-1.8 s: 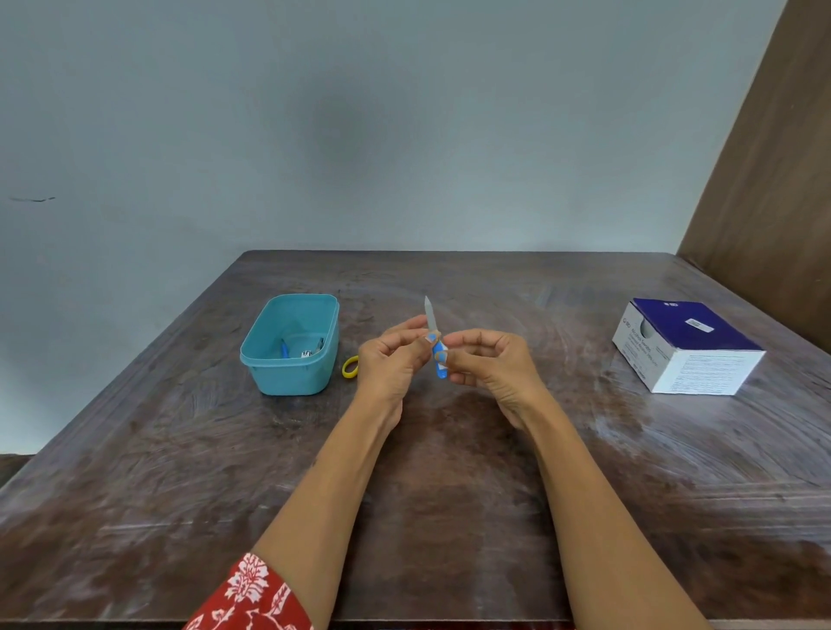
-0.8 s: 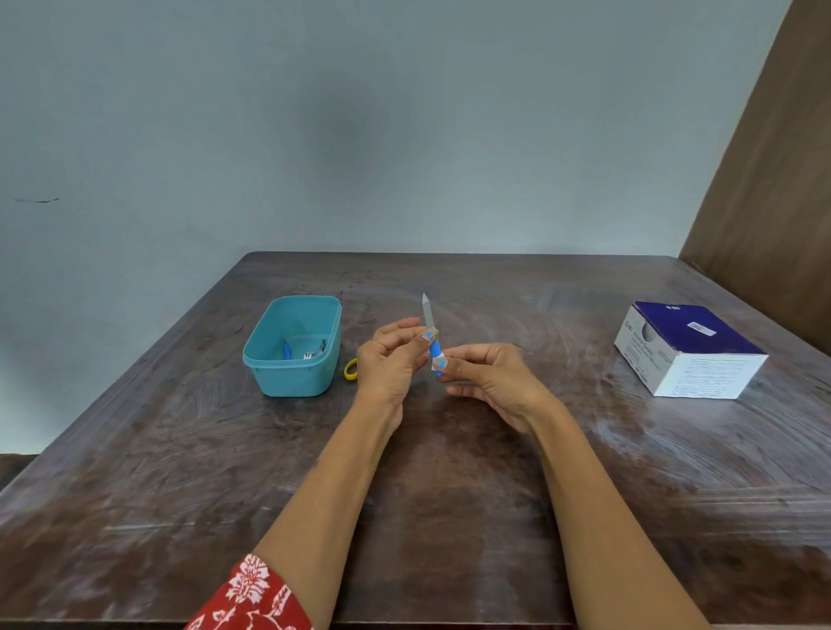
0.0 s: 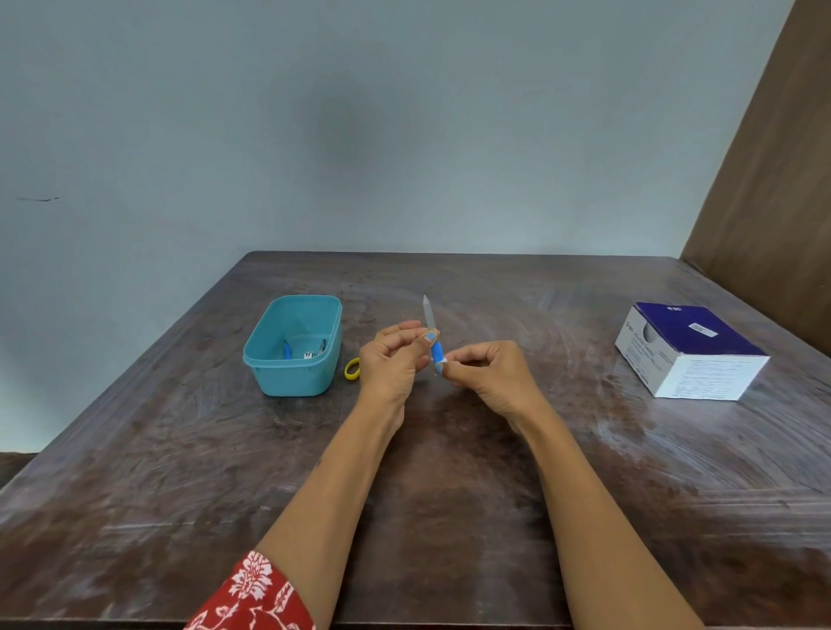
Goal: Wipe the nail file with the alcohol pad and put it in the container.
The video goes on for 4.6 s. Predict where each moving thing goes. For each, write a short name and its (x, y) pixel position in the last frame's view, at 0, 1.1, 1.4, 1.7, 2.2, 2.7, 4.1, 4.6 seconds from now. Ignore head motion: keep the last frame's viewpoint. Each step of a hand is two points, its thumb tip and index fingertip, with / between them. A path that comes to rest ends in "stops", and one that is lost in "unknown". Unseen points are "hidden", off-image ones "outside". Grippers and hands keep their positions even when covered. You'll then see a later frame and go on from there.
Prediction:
metal nail file with blue handle: (434, 335) (438, 331) (438, 332) (443, 332) (442, 330) (446, 327) (468, 342) (450, 336)
small white alcohol pad: (441, 366) (442, 366) (441, 370) (444, 366) (444, 364) (465, 336) (469, 341) (486, 337)
left hand: (434, 335)/(433, 328) (437, 330)/(436, 325) (438, 334)/(438, 327) (442, 337)/(443, 330) (441, 336)/(441, 331) (442, 338)/(450, 338) (462, 353)/(468, 354) (451, 345)/(456, 351)
right hand: (436, 367)/(436, 363) (438, 366)/(436, 361) (440, 373)/(435, 370) (439, 366)/(437, 364) (438, 365)/(436, 364) (465, 336)/(464, 337) (468, 336)/(476, 329) (489, 340)/(488, 329)

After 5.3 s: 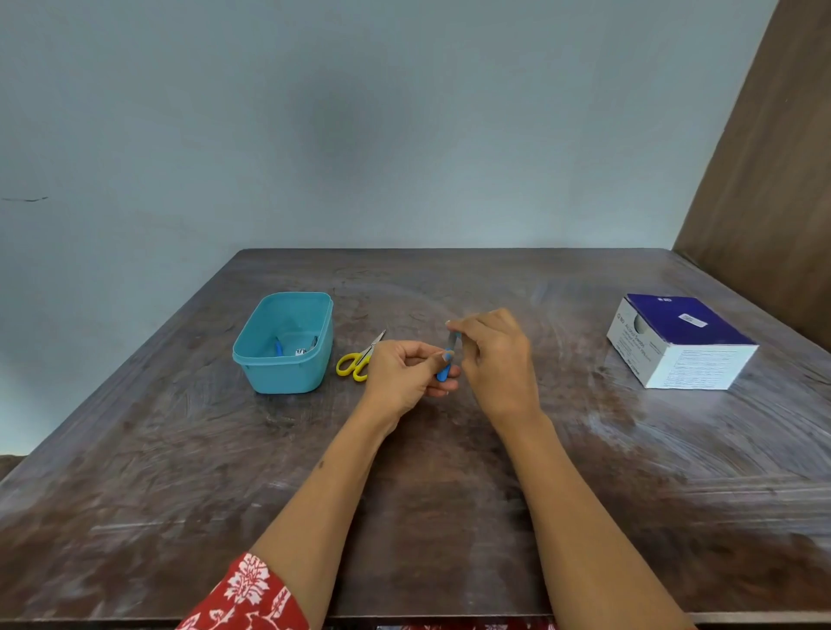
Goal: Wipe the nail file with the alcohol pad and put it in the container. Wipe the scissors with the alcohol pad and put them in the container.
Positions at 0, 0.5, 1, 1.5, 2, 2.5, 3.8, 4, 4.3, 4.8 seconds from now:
metal nail file with blue handle: (451, 349) (453, 348) (302, 285) hidden hidden hidden hidden hidden hidden hidden
small white alcohol pad: (452, 330) (486, 331) (468, 337) (461, 344) (459, 343) (457, 341) (455, 329) (445, 335) (447, 336) (470, 329)
small scissors with yellow handles: (362, 359) (362, 359) (362, 359) (362, 359) (382, 350) (397, 343) (426, 329) (430, 328) (427, 327) (445, 330)
left hand: (449, 355)/(451, 360) (453, 358)/(456, 360) (301, 293)/(300, 298) (295, 333)/(289, 326) (355, 330)/(358, 326) (386, 373)/(379, 358) (434, 339)/(435, 324) (445, 333)/(445, 328) (436, 334)/(439, 329) (450, 352)/(438, 321)
right hand: (469, 340)/(453, 326) (503, 335)/(491, 319) (479, 335)/(473, 325) (472, 341)/(463, 330) (468, 341)/(460, 330) (467, 340)/(457, 325) (457, 328)/(451, 323) (449, 331)/(442, 325) (441, 340)/(440, 328) (470, 325)/(474, 323)

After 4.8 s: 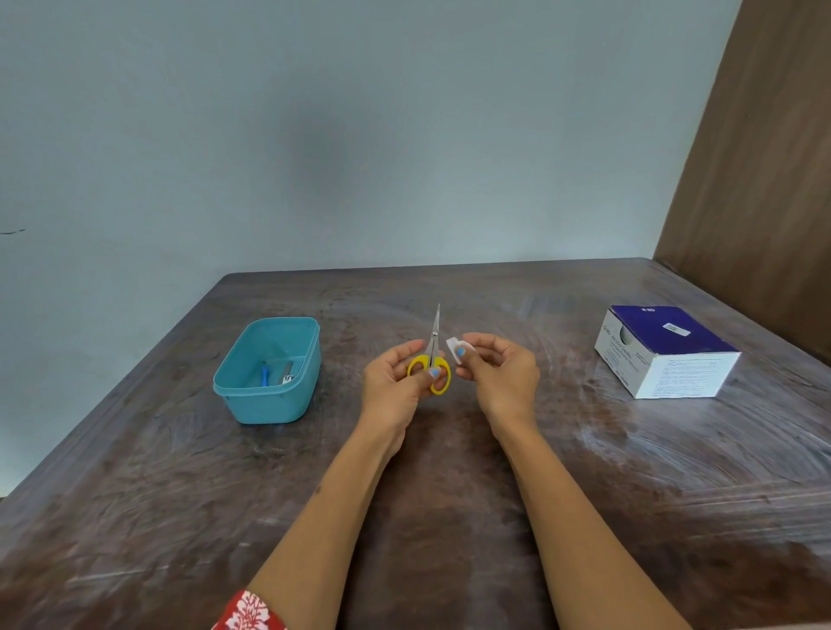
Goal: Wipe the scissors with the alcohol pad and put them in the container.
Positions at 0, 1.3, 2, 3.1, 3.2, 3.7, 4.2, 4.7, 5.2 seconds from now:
small scissors with yellow handles: (432, 353) (446, 364) (462, 366) (453, 360) (446, 358) (449, 360) (461, 371) (457, 368) (455, 366)
left hand: (440, 372)/(426, 341) (454, 379)/(452, 356) (470, 390)/(467, 381) (460, 383)/(461, 372) (455, 380)/(454, 370) (457, 384)/(456, 373) (468, 396)/(465, 387) (465, 393)/(464, 383) (461, 391)/(460, 381)
right hand: (459, 343)/(462, 342) (452, 343)/(453, 331) (468, 330)/(501, 319) (452, 335)/(468, 319) (446, 341)/(457, 330) (453, 340)/(457, 333) (466, 330)/(471, 328) (461, 337)/(465, 332) (456, 343)/(460, 338)

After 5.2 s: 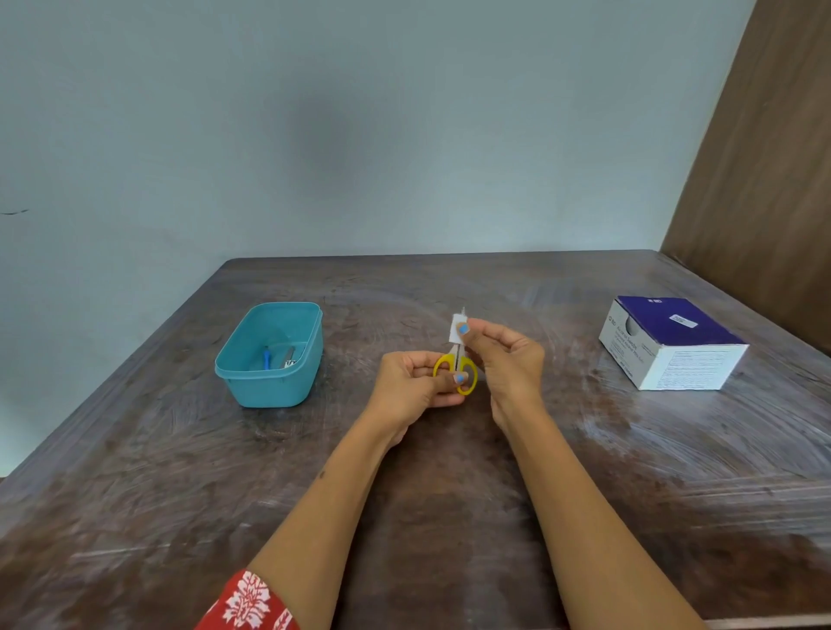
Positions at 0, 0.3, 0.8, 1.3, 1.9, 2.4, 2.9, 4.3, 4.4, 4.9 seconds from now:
small white alcohol pad: (458, 329) (455, 334) (446, 341) (442, 342) (437, 345) (436, 348) (450, 340) (479, 314) (474, 313) (467, 318)
small scissors with yellow handles: (458, 353) (455, 350) (435, 332) (426, 326) (419, 320) (417, 317) (422, 338) (440, 336) stops
left hand: (463, 379)/(463, 368) (458, 376)/(459, 355) (430, 349)/(435, 335) (422, 344)/(424, 331) (415, 339)/(414, 325) (415, 337)/(413, 322) (417, 335)/(419, 321) (440, 353)/(439, 348) stops
right hand: (460, 331)/(464, 325) (458, 332)/(463, 325) (450, 336)/(449, 332) (445, 337)/(443, 331) (441, 341)/(440, 332) (438, 342)/(437, 330) (454, 338)/(448, 327) (482, 312)/(483, 301) (478, 313)/(480, 300) (471, 316)/(467, 304)

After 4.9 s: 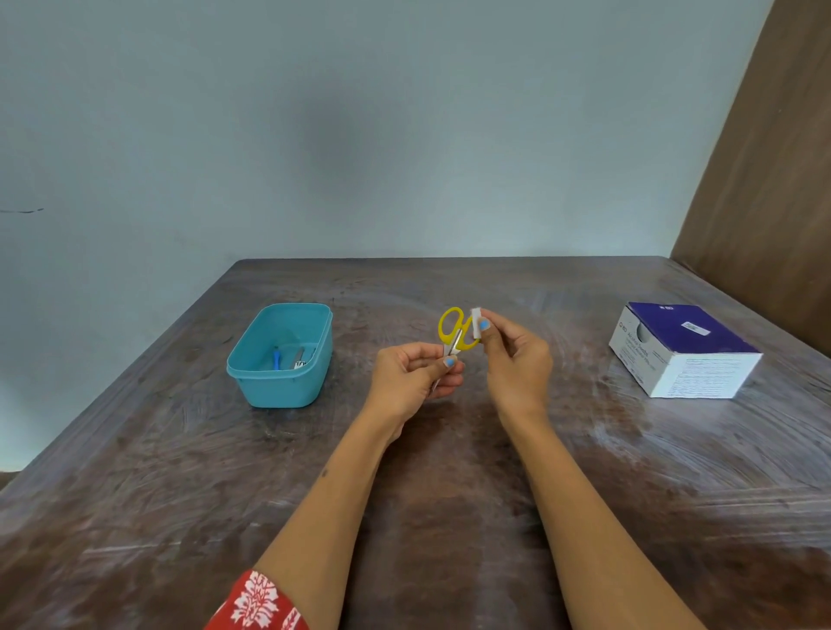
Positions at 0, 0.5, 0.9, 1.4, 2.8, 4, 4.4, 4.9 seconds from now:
small white alcohol pad: (478, 322) (475, 325) (470, 324) (458, 330) (448, 337) (478, 327) stops
small scissors with yellow handles: (453, 344) (455, 348) (449, 341) (448, 333) (453, 343) (472, 362) (470, 356) (466, 354)
left hand: (454, 360)/(454, 356) (451, 364)/(449, 359) (449, 360)/(447, 353) (452, 368)/(450, 363) (455, 378)/(459, 369) (468, 401)/(471, 377) (467, 395)/(467, 376) (460, 391)/(464, 373)
right hand: (481, 320)/(477, 308) (483, 326)/(478, 311) (473, 324)/(472, 314) (460, 330)/(458, 320) (459, 344)/(455, 335) (487, 328)/(484, 322) (497, 327)/(490, 321) (489, 317)/(484, 311)

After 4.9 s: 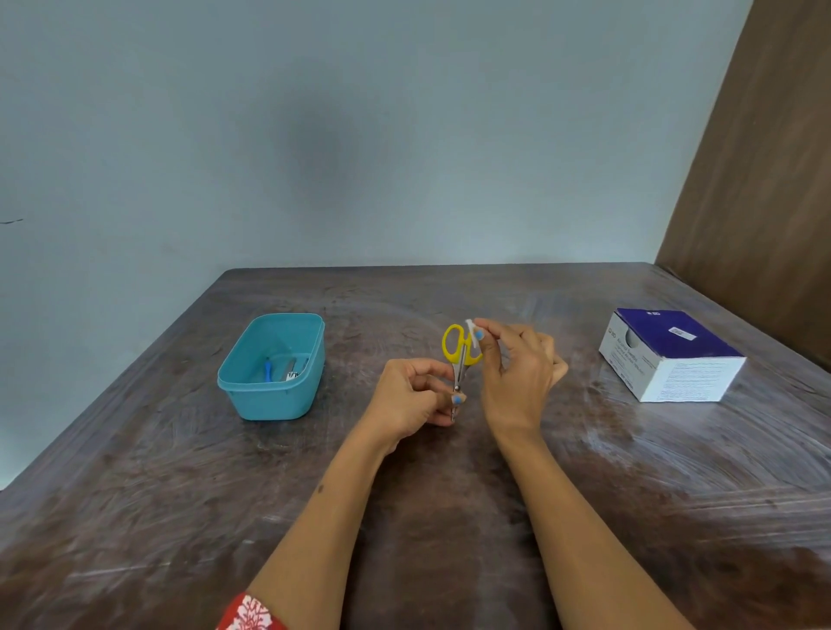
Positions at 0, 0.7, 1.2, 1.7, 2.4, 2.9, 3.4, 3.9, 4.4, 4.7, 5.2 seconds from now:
small white alcohol pad: (474, 334) (463, 336) (452, 342) (476, 333) (470, 336) (447, 350) (459, 351) (470, 342) (444, 349) (437, 362) hidden
small scissors with yellow handles: (460, 362) (446, 348) (442, 343) (450, 343) (434, 333) (423, 358) (429, 365) (417, 342) (436, 350) (427, 354) (424, 352)
left hand: (454, 400)/(458, 381) (450, 382)/(446, 363) (446, 378)/(447, 365) (435, 377)/(443, 363) (419, 345)/(415, 339) (406, 335)/(407, 328) (411, 369)/(414, 333) (416, 348)/(420, 351) (435, 355)/(449, 350) (426, 357)/(442, 355) (421, 356)/(440, 353)
right hand: (482, 325)/(477, 319) (467, 337)/(462, 330) (449, 344)/(448, 339) (471, 333)/(471, 331) (467, 337)/(465, 337) (446, 348)/(444, 348) (457, 346)/(461, 349) (467, 337)/(472, 338) (450, 353)/(446, 343) (443, 368)/(434, 358) (434, 376)/(431, 372)

